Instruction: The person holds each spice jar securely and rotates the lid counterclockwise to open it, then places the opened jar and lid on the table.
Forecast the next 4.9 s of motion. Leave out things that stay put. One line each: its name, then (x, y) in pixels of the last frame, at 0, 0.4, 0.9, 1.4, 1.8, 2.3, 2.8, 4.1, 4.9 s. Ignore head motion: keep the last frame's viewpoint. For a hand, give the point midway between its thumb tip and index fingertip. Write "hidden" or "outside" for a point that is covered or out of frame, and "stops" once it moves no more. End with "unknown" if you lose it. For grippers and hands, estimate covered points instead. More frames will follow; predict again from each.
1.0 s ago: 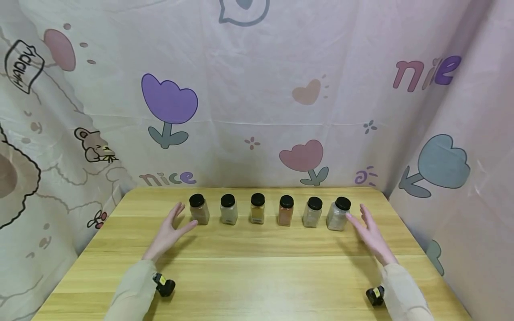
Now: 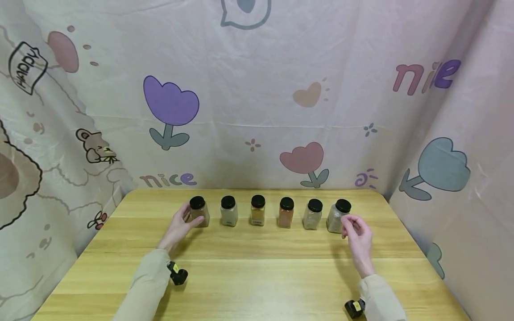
glass jar of brown spice: (199, 212) (200, 217) (208, 228) (222, 237) (236, 243) (252, 248) (260, 252) stops
black lid with white liner: (197, 202) (197, 207) (205, 217) (220, 226) (235, 232) (251, 238) (260, 241) stops
left hand: (192, 211) (195, 217) (201, 228) (216, 237) (231, 244) (248, 250) (256, 253) stops
right hand: (340, 220) (331, 222) (315, 225) (292, 233) (281, 236) (269, 239) (252, 243) (247, 246) (248, 246)

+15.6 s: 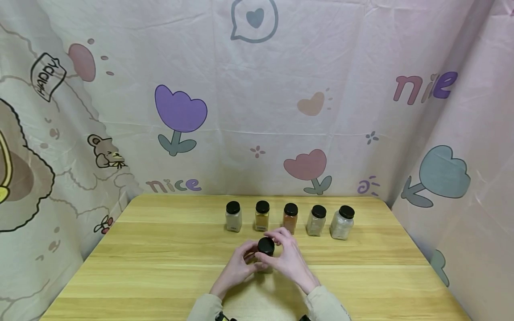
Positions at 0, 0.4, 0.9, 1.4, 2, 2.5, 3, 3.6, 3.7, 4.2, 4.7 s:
glass jar of brown spice: (266, 258) (266, 258) (265, 258) (266, 258) (266, 258) (264, 256) (258, 254) (244, 247) (241, 246) (229, 241) (215, 232)
black lid with white liner: (266, 245) (266, 245) (265, 245) (266, 245) (267, 244) (272, 235) (272, 238) (265, 244) (263, 246) (253, 254) (244, 256)
left hand: (262, 258) (263, 258) (263, 259) (263, 258) (262, 258) (261, 257) (254, 255) (239, 247) (237, 246) (224, 241) (206, 231)
right hand: (255, 248) (256, 248) (254, 248) (256, 249) (256, 245) (261, 235) (265, 235) (260, 245) (258, 247) (247, 257) (236, 259)

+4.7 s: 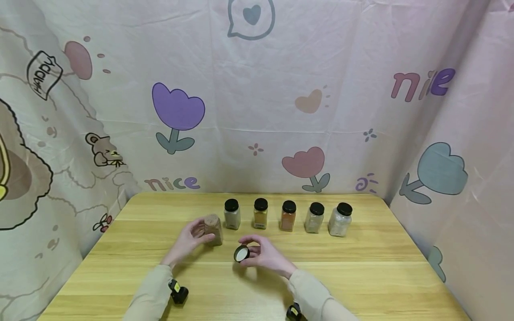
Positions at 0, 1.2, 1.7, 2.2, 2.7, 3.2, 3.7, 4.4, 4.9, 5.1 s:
glass jar of brown spice: (214, 230) (205, 215) stops
black lid with white liner: (242, 253) (221, 246) (213, 242) (205, 240) (201, 239) stops
left hand: (205, 229) (194, 212) (178, 213) (171, 214) (170, 216) (171, 216) (176, 221) (203, 223) (211, 219) (214, 217)
right hand: (234, 256) (214, 248) (204, 243) (197, 240) (194, 240) (203, 240) (224, 241) (258, 240) (276, 235) (280, 234)

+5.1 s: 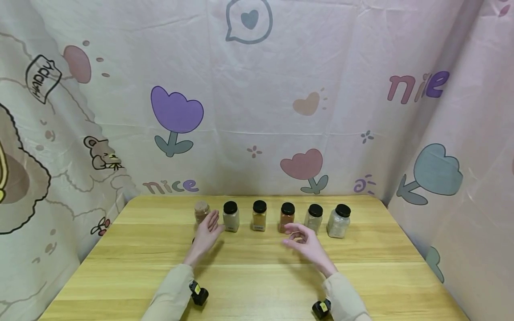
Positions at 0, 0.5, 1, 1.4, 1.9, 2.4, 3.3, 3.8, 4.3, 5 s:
black-lidded jar of pale gray spice: (231, 217) (231, 217) (231, 217) (231, 218) (233, 223) (240, 231) (257, 244) (265, 250) stops
left hand: (213, 220) (218, 218) (221, 217) (225, 217) (226, 222) (234, 230) (253, 245) (263, 251) stops
right hand: (279, 236) (284, 239) (286, 240) (286, 240) (286, 240) (283, 241) (277, 242) (268, 242) (259, 241) (258, 242)

